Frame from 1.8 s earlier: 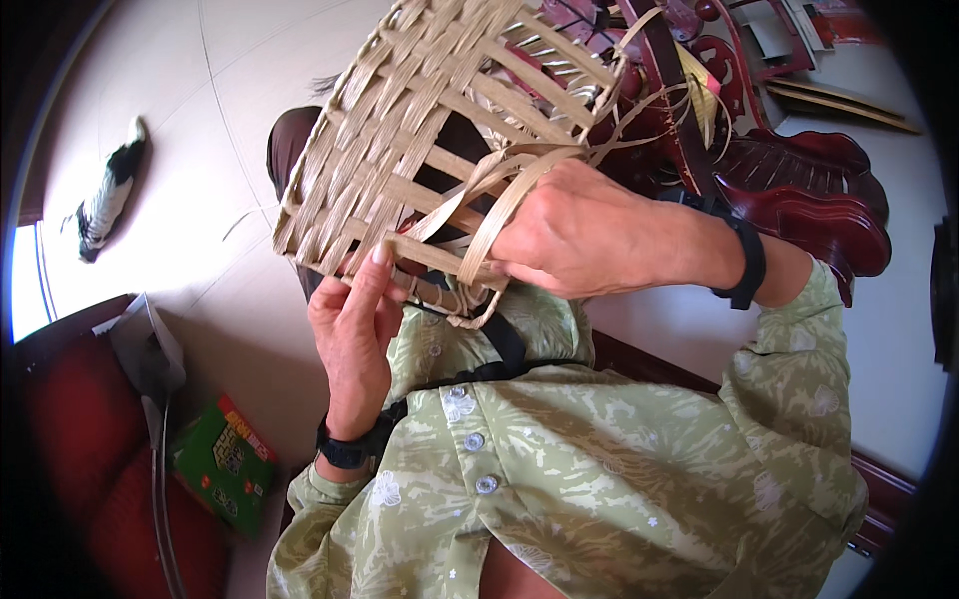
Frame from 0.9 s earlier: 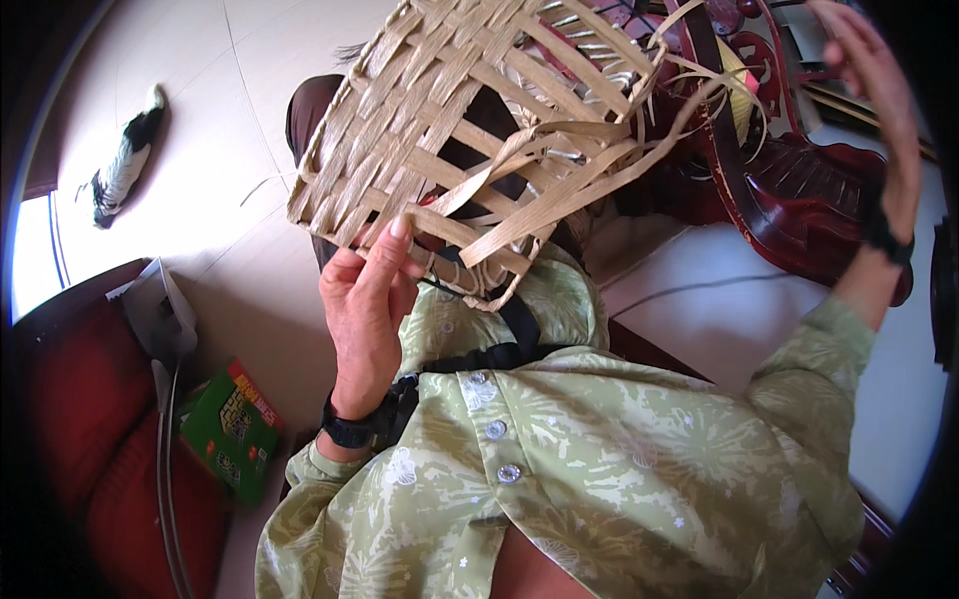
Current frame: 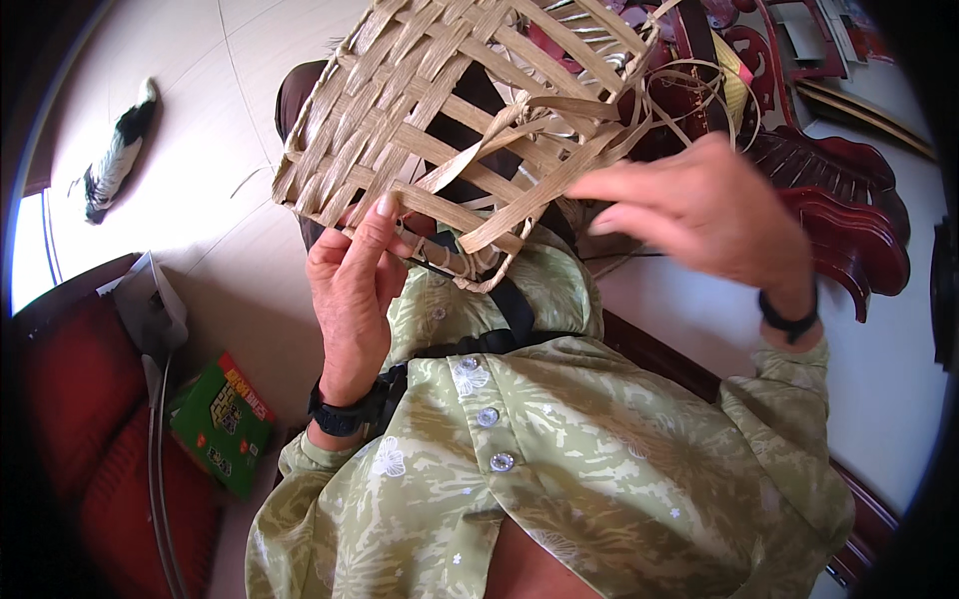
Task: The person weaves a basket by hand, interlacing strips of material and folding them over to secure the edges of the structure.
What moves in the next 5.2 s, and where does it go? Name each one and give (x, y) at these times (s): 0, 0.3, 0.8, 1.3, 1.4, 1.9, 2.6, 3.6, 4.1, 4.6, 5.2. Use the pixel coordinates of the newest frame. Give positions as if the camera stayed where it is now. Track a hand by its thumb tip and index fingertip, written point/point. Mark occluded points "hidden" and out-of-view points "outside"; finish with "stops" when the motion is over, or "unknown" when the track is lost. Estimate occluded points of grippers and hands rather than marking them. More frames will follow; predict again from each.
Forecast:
woven basket: (462, 120) (460, 122) (466, 117) (456, 126) (465, 125) (474, 119) (453, 121) (439, 116) (427, 119) (435, 119) (435, 118)
long tan weaving strip: (557, 186) (552, 169) (547, 174) (543, 178) (537, 162) (640, 84) (468, 164) (464, 178) (442, 159) (453, 148) (455, 180)
left hand: (383, 202)/(403, 219) (384, 197)/(400, 220) (381, 203)/(397, 225) (372, 214)/(391, 231) (378, 207)/(397, 223) (374, 206)/(392, 221) (387, 201)/(402, 231) (403, 210)/(414, 213) (411, 222)/(418, 224) (407, 218)/(409, 244) (406, 237)/(407, 239)
right hand: (611, 195)/(594, 165) (556, 207)/(554, 190) unknown

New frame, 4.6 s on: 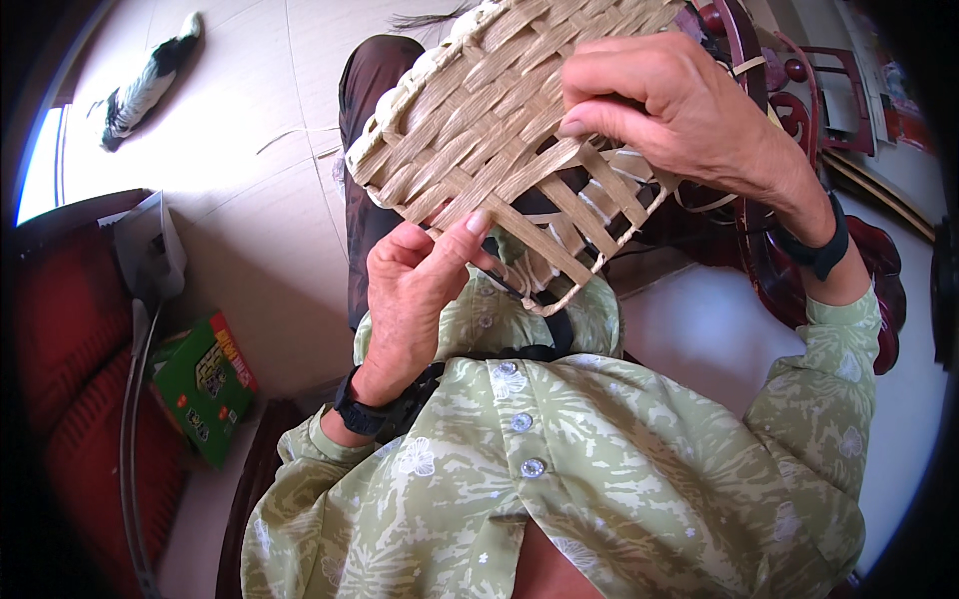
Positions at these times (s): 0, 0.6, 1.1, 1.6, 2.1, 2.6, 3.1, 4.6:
long tan weaving strip: (547, 162) (539, 193) (528, 208) (486, 232) (466, 238) (468, 240) (480, 240) (492, 232)
left hand: (475, 218)/(469, 244) (475, 237)/(473, 239) (466, 242)/(479, 230) (467, 244)/(474, 238) (445, 241)/(461, 245) (447, 239)/(441, 233) (468, 255)/(452, 221) (465, 222)/(472, 225)
right hand: (568, 121)/(590, 103) (552, 164)/(554, 158) (552, 163)/(546, 164) (528, 213)/(511, 187) (511, 242)/(499, 221) (509, 244)/(497, 222) (500, 237)/(493, 215) (529, 224)/(520, 215)

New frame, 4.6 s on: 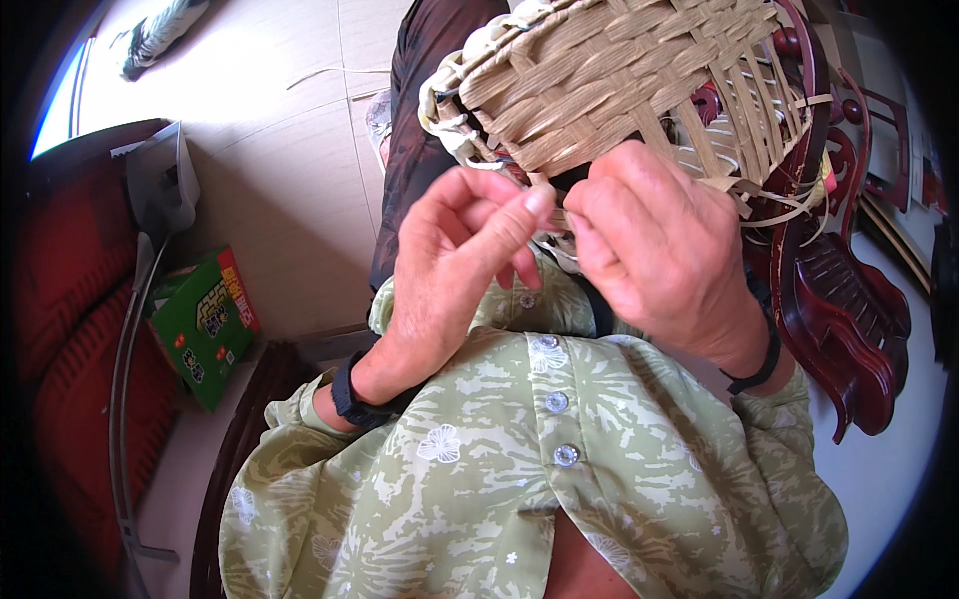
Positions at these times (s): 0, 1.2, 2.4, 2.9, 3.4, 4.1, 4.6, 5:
left hand: (528, 196)/(529, 199) (539, 220)/(531, 212) (538, 204)/(543, 209) (535, 211)/(539, 205) (536, 219)/(538, 214) (541, 204)/(540, 214) (547, 200)/(543, 210) (541, 194)/(538, 196)
right hand: (595, 212)/(593, 202) (572, 220)/(577, 207) (564, 213)/(561, 182) (569, 204)/(568, 184) (581, 213)/(583, 207) (580, 234)/(584, 226) (581, 231)/(589, 226) (569, 200)/(568, 175)

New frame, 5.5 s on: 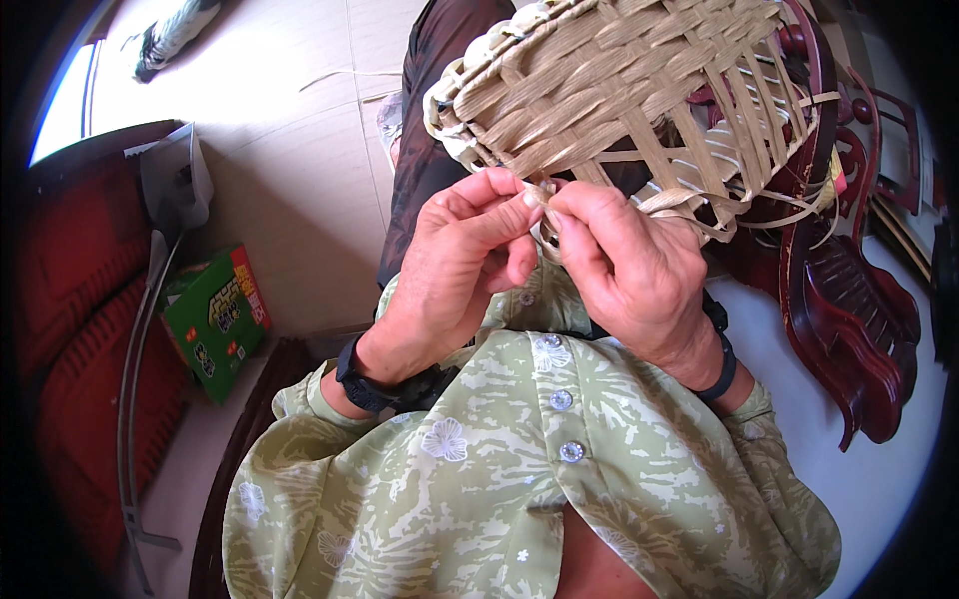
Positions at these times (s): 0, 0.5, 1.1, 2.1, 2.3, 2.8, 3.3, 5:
long tan weaving strip: (541, 195) (543, 197) (554, 194) (586, 177) (580, 187) (569, 193) (566, 195) (551, 217)
left hand: (533, 193)/(534, 192) (511, 185)/(529, 205) (530, 185)/(540, 194) (553, 186)/(564, 200) (547, 189)/(562, 197) (522, 209)/(542, 179) (523, 208)/(540, 196) (522, 241)/(542, 223)
right hand: (566, 221)/(563, 194) (565, 211)/(574, 189) (574, 188)/(578, 180) (594, 189)/(611, 158) (589, 197)/(598, 167) (592, 187)/(590, 169) (584, 188)/(583, 174) (574, 208)/(572, 195)

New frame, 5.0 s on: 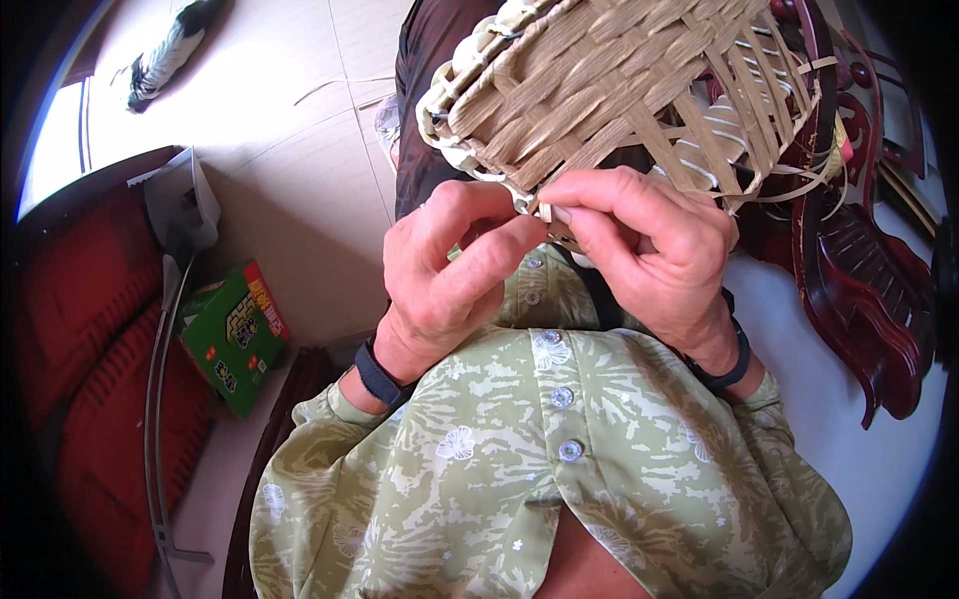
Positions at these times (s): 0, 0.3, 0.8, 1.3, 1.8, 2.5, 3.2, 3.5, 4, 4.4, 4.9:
woven basket: (620, 93) (617, 94) (623, 97) (626, 93) (629, 100) (631, 107) (593, 104) (586, 102) stops
long tan weaving strip: (544, 213) (537, 204) (538, 208) (541, 202) (553, 212) (565, 208) (510, 211) (508, 209) (516, 220) (513, 210) (512, 219)
left hand: (519, 239)/(535, 219) (522, 244)/(537, 218) (523, 248)/(541, 226) (503, 226)/(531, 218) (522, 246)/(534, 239) (512, 251)/(539, 228) (478, 239)/(486, 226) (478, 240)/(484, 229) (474, 250)/(472, 250) (477, 239)/(485, 221) (510, 199)/(507, 213)
right hand: (567, 202)/(561, 189) (565, 195)/(561, 183) (573, 204)/(559, 192) (561, 199)/(573, 195) (568, 206)/(582, 198) (592, 205)/(582, 194) (547, 229)/(528, 212) (544, 229)/(525, 216) (536, 235)/(526, 205) (540, 228)/(524, 208) (550, 230)/(526, 215)

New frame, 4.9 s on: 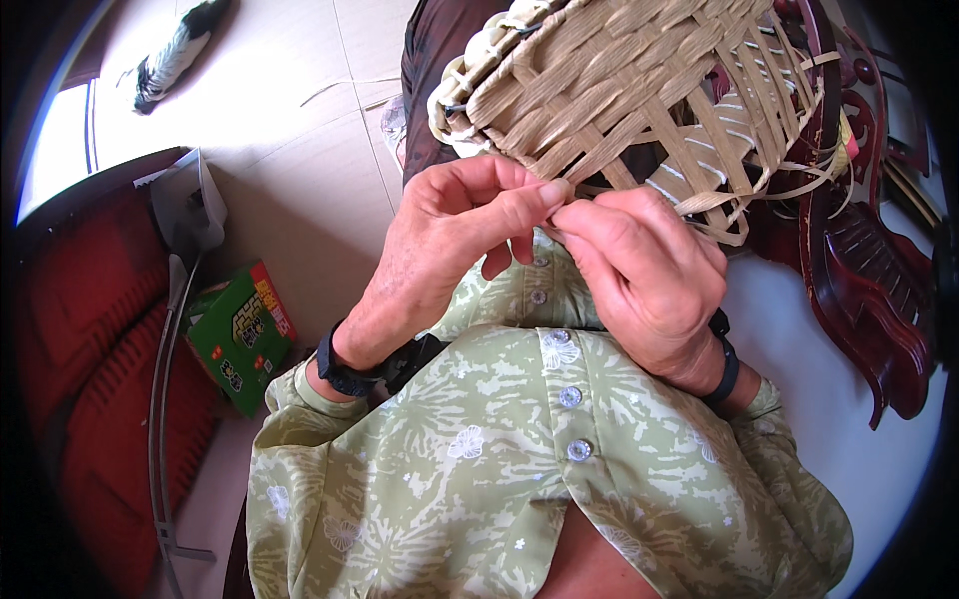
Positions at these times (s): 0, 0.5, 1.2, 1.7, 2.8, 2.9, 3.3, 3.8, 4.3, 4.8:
long tan weaving strip: (554, 213) (555, 206) (551, 202) (559, 203) (559, 203) (556, 202) (574, 205) (578, 207) (580, 197) (579, 197)
left hand: (554, 191)/(547, 207) (541, 214)/(539, 208) (540, 205)/(535, 211) (543, 204)/(544, 210) (526, 206)/(527, 207) (499, 207)/(507, 192) (500, 209)/(558, 193) (513, 204)/(548, 195) (535, 202)/(558, 187) (552, 208)/(564, 176)
right hand: (590, 224)/(572, 208) (572, 232)/(572, 209) (581, 225)/(571, 201) (587, 224)/(580, 212) (583, 215)/(593, 206) (577, 218)/(590, 205) (584, 218)/(592, 200) (589, 220)/(602, 207) (603, 202)/(617, 199) (611, 183)/(615, 171)

